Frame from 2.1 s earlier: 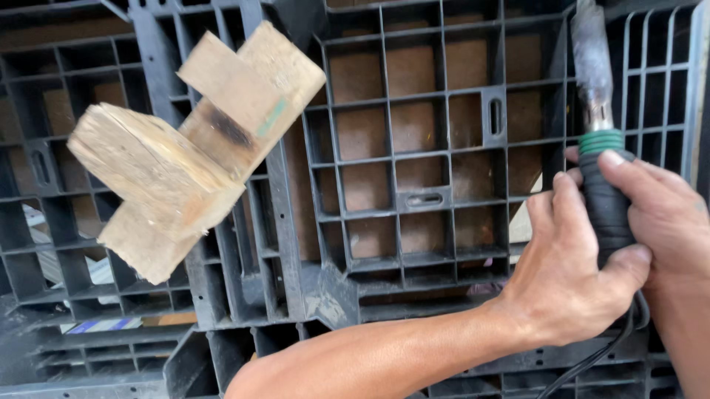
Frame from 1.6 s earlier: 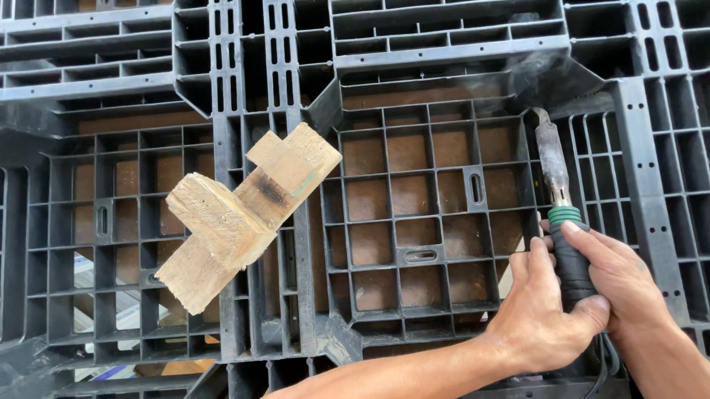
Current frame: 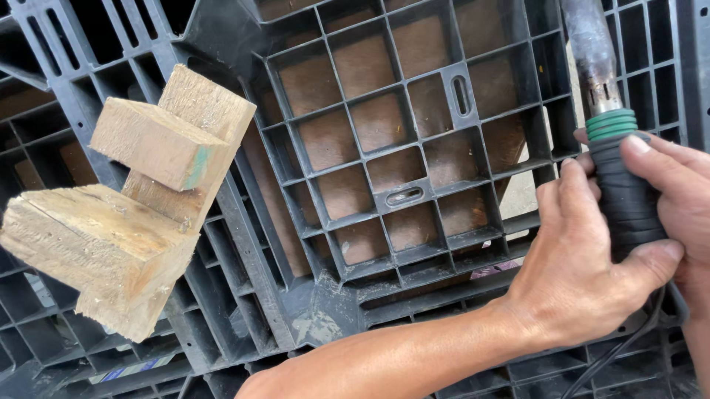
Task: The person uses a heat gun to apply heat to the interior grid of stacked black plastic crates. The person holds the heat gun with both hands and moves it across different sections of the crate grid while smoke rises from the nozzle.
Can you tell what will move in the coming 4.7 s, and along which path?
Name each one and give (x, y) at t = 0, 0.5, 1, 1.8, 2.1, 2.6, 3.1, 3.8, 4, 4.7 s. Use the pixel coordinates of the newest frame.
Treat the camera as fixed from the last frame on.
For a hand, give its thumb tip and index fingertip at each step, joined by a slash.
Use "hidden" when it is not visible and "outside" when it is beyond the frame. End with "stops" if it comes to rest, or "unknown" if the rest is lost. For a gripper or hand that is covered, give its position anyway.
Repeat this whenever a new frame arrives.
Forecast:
heat tool with black and green handle: (608, 113) (614, 114) (600, 127) (545, 139) (459, 124) (380, 58) (389, 45) (375, 22) (371, 17) (377, 24)
left hand: (675, 254)/(587, 175) (677, 254)/(591, 186) (681, 268)/(571, 180) (568, 273)/(515, 193) (409, 243)/(418, 174) (300, 129)/(311, 92) (300, 82)/(305, 76) (285, 48)/(290, 42) (280, 41)/(285, 35) (283, 61)/(292, 51)
right hand: (627, 147)/(586, 147) (630, 143)/(587, 149) (615, 163)/(576, 157) (532, 185)/(510, 186) (414, 156)/(403, 176) (331, 67)/(320, 80) (338, 40)/(322, 60) (322, 20)/(302, 35) (315, 16)/(293, 33) (323, 23)/(305, 45)

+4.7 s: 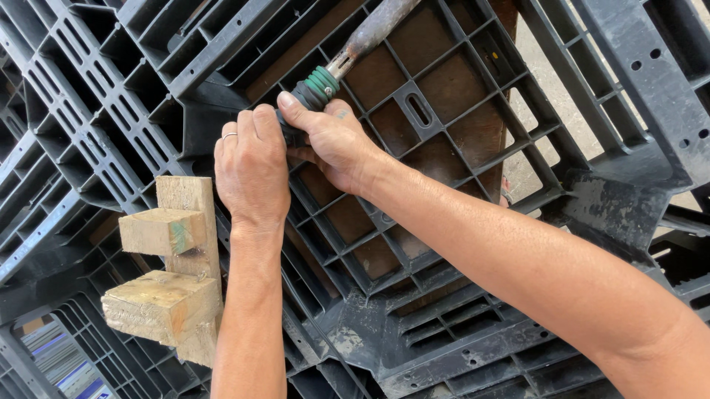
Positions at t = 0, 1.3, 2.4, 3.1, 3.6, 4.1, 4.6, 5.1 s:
heat tool with black and green handle: (330, 75) (341, 84) (344, 88) (342, 87) (337, 85) (333, 77) stops
left hand: (269, 131)/(269, 124) (285, 144)/(285, 135) (291, 155)/(290, 142) (294, 164)/(288, 144) (287, 163)/(283, 143) (273, 133)/(273, 128) (267, 135)/(268, 127) (266, 139)/(266, 128)
right hand: (284, 96)/(279, 115) (296, 103)/(292, 125) (300, 107)/(298, 131) (297, 110)/(297, 133) (292, 112)/(291, 137) (287, 94)/(281, 117) (282, 93)/(279, 115) (279, 93)/(276, 113)

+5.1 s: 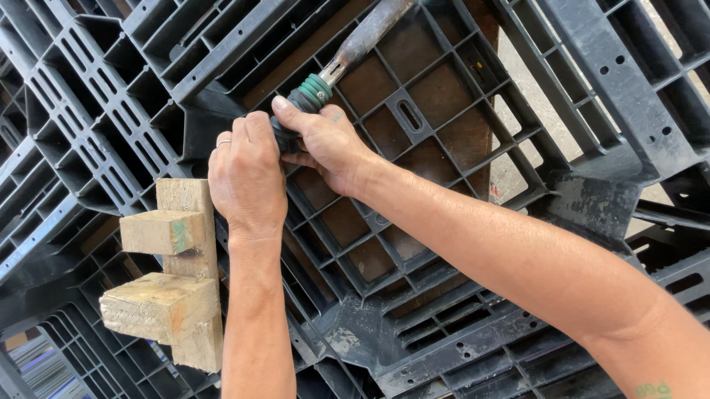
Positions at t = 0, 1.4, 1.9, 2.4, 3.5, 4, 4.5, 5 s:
heat tool with black and green handle: (324, 81) (320, 80) (324, 80) (325, 84) (331, 86) (333, 88) stops
left hand: (264, 144)/(264, 132) (259, 140)/(260, 132) (264, 136)/(265, 129) (261, 139)/(263, 133) (270, 142)/(272, 135) (279, 152)/(277, 136) stops
right hand: (278, 99)/(274, 118) (276, 103)/(273, 124) (280, 101)/(277, 119) (280, 105)/(275, 122) (287, 103)/(285, 123) (291, 111)/(294, 132) (290, 118)/(290, 137) (294, 112)/(293, 133)

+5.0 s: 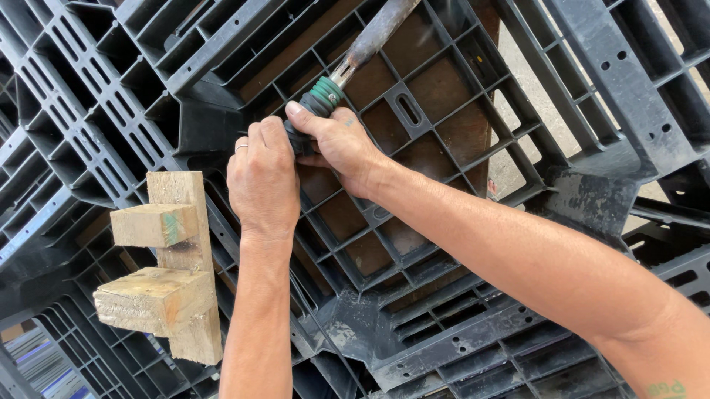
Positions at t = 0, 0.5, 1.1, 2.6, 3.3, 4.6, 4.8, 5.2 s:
heat tool with black and green handle: (333, 84) (327, 77) (329, 76) (335, 79) (336, 82) (323, 220) (288, 250) hidden
left hand: (278, 147)/(277, 133) (269, 141)/(267, 129) (273, 137)/(271, 128) (280, 143)/(278, 130) (279, 143)/(277, 132) (356, 307)/(334, 286) (350, 351)/(340, 317) outside
right hand: (291, 104)/(290, 126) (281, 105)/(283, 124) (286, 100)/(285, 117) (291, 105)/(295, 121) (293, 105)/(290, 121) (444, 340)/(420, 278) outside/(489, 323) (494, 383)/(479, 376)

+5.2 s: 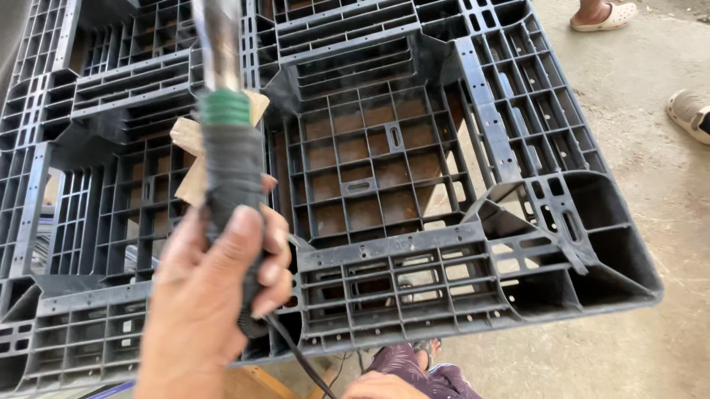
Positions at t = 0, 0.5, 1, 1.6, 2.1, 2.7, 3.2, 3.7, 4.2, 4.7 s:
heat tool with black and green handle: (224, 94) (201, 112) (229, 93) (328, 129) (345, 130) (351, 114) (347, 103) stops
left hand: (247, 204)/(266, 180) (230, 223)/(248, 190) (214, 167)/(232, 157) (304, 173)/(299, 159) (321, 166)/(315, 151) (312, 144)/(316, 114) (306, 128)/(312, 101) (309, 133)/(313, 103) stops
right hand: (369, 396)/(360, 390) (599, 384)/(617, 361) outside/(567, 383) (465, 322)/(470, 308) (367, 181)/(363, 184) (331, 112)/(323, 120) (326, 99)/(322, 107) (329, 102)/(323, 109) stops

